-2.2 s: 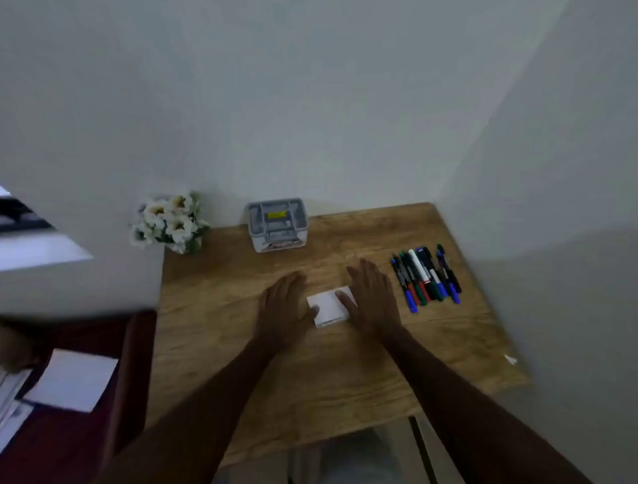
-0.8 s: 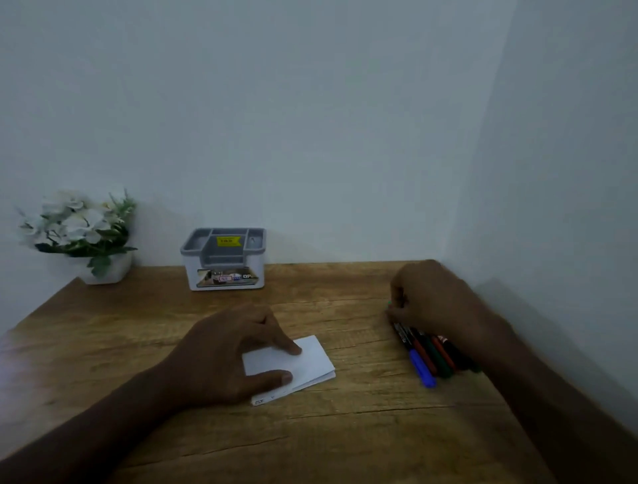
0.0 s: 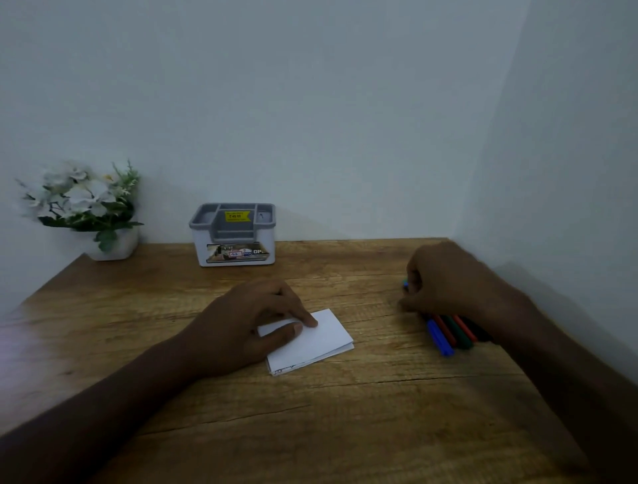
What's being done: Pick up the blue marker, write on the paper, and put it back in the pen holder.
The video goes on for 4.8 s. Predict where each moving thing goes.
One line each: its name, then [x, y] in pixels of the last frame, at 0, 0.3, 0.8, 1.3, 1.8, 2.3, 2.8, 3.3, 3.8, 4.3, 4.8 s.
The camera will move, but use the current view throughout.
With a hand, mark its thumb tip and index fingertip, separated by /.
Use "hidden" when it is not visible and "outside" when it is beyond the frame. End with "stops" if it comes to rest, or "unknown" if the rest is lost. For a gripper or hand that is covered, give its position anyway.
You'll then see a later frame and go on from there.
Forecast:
blue marker: [429, 321] [419, 319] [342, 264] [327, 281] [323, 278] [327, 291] [340, 300] [331, 307] stops
folded white paper: [309, 342] [309, 342] [313, 347] [309, 349] [309, 349] [308, 352] [312, 353] stops
blue marker cap: [440, 339] [435, 342] [321, 298] [285, 295] [264, 306] [250, 317] stops
left hand: [299, 326]/[316, 320] [290, 323]/[314, 319] [315, 359]/[317, 289] [293, 296]/[302, 296] [300, 300]/[311, 277] [273, 341]/[299, 312] [277, 322]/[299, 304] [281, 336]/[299, 307] [279, 334]/[299, 307] [281, 336]/[297, 308] [280, 342]/[298, 310]
right hand: [398, 303]/[415, 296] [412, 320]/[420, 308] [334, 263]/[330, 275] [304, 292]/[298, 283] [315, 279]/[301, 275] [311, 296]/[308, 293] [302, 315]/[298, 320] [294, 335]/[287, 338] [294, 335]/[290, 338] [297, 330]/[292, 334] [297, 328]/[295, 331]

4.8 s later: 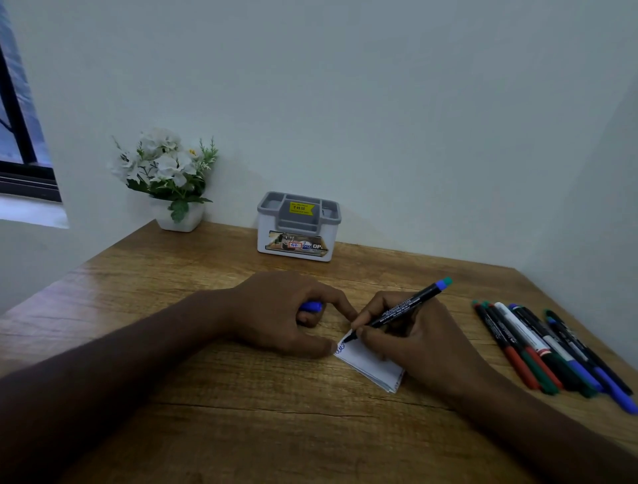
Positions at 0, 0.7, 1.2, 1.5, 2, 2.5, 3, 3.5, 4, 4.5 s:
blue marker: [397, 311] [403, 308] [407, 305] [409, 302] [409, 299] [410, 299] [412, 296] [471, 267] [436, 274] [401, 283]
folded white paper: [371, 361] [372, 358] [373, 358] [373, 358] [373, 356] [373, 357] [374, 355] [384, 348] stops
blue marker cap: [312, 306] [313, 306] [312, 307] [311, 307] [312, 308] [312, 308] [311, 308] [313, 299] [340, 283] [333, 285]
left hand: [337, 341]/[357, 311] [337, 339]/[359, 306] [337, 340]/[360, 308] [337, 340]/[360, 308] [336, 341]/[360, 306] [336, 342]/[360, 306] [336, 341]/[359, 307] [339, 328]/[354, 307] [338, 283]/[360, 257] [341, 291]/[356, 265]
right hand: [359, 329]/[357, 332] [362, 325]/[362, 326] [366, 322]/[365, 324] [368, 317]/[367, 320] [370, 316]/[369, 316] [373, 316]/[370, 315] [374, 310]/[372, 310] [420, 269]/[423, 262] [405, 287]/[403, 272] [399, 287]/[390, 277]

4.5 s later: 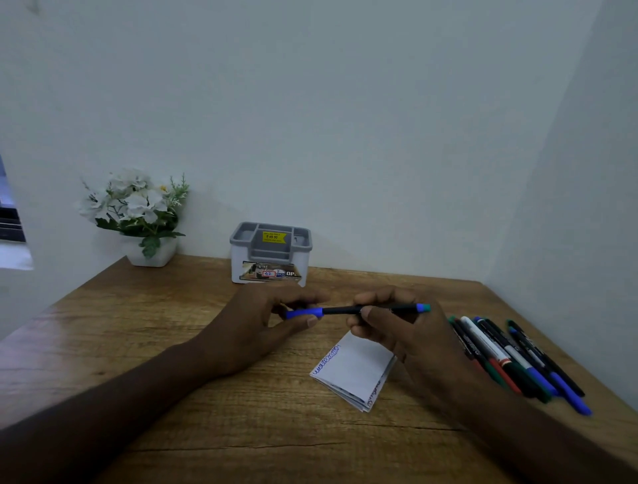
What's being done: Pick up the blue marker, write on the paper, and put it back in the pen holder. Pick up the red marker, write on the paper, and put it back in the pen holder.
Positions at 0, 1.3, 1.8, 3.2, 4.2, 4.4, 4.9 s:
blue marker: [361, 310] [250, 178] [245, 214] [245, 220] stops
red marker: [466, 345] [466, 345] [466, 345] [466, 345] [410, 341] [397, 328] [381, 323]
bunch of assorted markers: [521, 361] [521, 361] [521, 361] [521, 361] [477, 336] [448, 312] [453, 319]
blue marker cap: [304, 313] [256, 213] hidden hidden hidden hidden hidden
red marker cap: [486, 379] [486, 379] [486, 379] hidden [434, 373] [420, 350] hidden
left hand: [312, 318]/[325, 291] [255, 210]/[236, 136] [244, 226]/[243, 194] [344, 360]/[363, 341] [344, 358]/[359, 339] [344, 358]/[362, 339] [342, 353]/[353, 334]
right hand: [367, 311]/[357, 302] [336, 323]/[346, 306] [339, 327]/[344, 319] [430, 322]/[430, 323] [391, 329]/[409, 295] [377, 315]/[377, 287] [375, 320]/[379, 314]

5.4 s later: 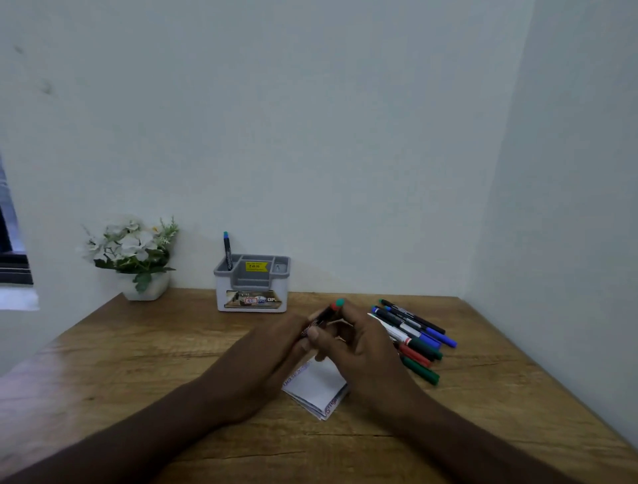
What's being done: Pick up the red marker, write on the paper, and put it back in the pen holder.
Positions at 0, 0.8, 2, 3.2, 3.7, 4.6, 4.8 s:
red marker: [327, 314] [326, 312] [346, 328] [347, 330] [349, 329] [356, 326] [356, 327]
left hand: [314, 336]/[328, 330] [311, 324]/[320, 334] [313, 389]/[306, 365] [312, 388]/[300, 370] stops
right hand: [312, 325]/[310, 320] [321, 317]/[312, 318] [327, 347]/[326, 343] [329, 346]/[326, 347] [332, 344]/[328, 346] [336, 342]/[334, 343] [337, 341]/[335, 342]

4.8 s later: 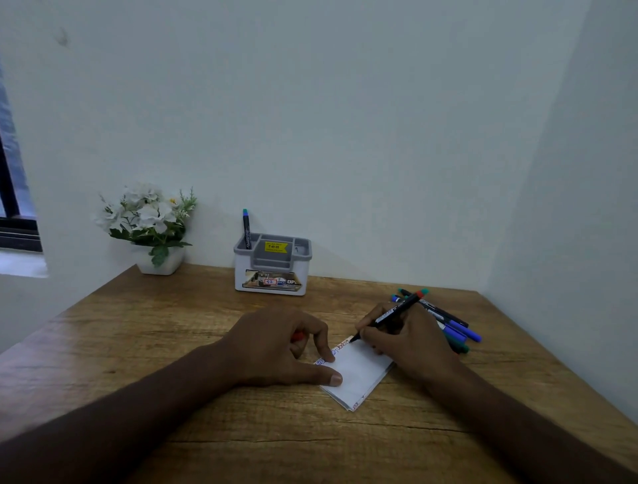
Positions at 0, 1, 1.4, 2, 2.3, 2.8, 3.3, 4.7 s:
red marker: [390, 315] [391, 315] [391, 315] [391, 313] [401, 305] [388, 312] [369, 320] [290, 273]
red marker cap: [297, 336] [299, 339] [299, 341] [301, 338] [308, 327] [317, 319] [320, 324] [293, 300]
left hand: [342, 373]/[325, 355] [341, 374]/[327, 355] [340, 371]/[326, 354] [342, 372]/[328, 353] [322, 334]/[335, 316] [312, 325]/[327, 281] [322, 328]/[341, 288] [300, 309]/[287, 231]
right hand: [362, 329]/[361, 329] [363, 325]/[364, 328] [362, 326]/[365, 328] [361, 326]/[366, 330] [370, 317]/[370, 314] [372, 311]/[364, 308] [358, 320]/[356, 317] [339, 329]/[343, 322]

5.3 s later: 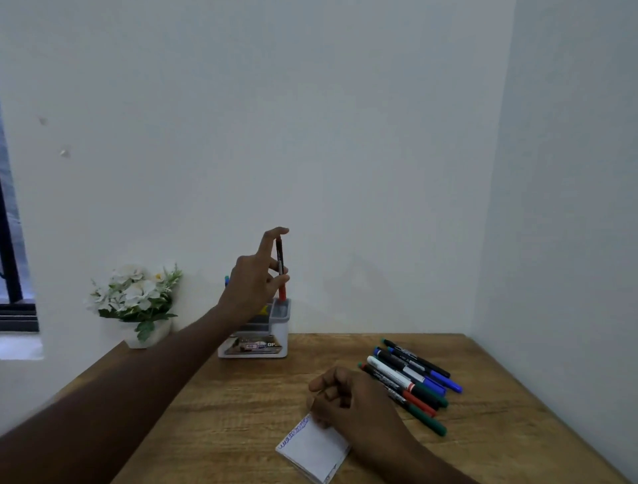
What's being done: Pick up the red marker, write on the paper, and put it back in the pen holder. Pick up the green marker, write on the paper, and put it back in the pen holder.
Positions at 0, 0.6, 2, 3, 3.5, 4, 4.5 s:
red marker: [281, 268] [284, 293] stops
green marker: [406, 403] [406, 403] [321, 374] [326, 371] [342, 372] [335, 407] [328, 412]
green marker cap: [428, 421] [428, 421] hidden [278, 403] [268, 417] [264, 408] [262, 405]
left hand: [287, 280]/[285, 231] [307, 347]/[308, 341] [305, 385]/[310, 407] [306, 407]/[318, 381] [295, 446]/[310, 411] [289, 424]/[306, 404] [290, 430]/[306, 404]
right hand: [312, 399]/[314, 393] [322, 389]/[318, 388] [316, 375]/[322, 373] [333, 358]/[329, 364] [321, 389]/[323, 375] [312, 431]/[306, 433] [305, 433]/[301, 437]

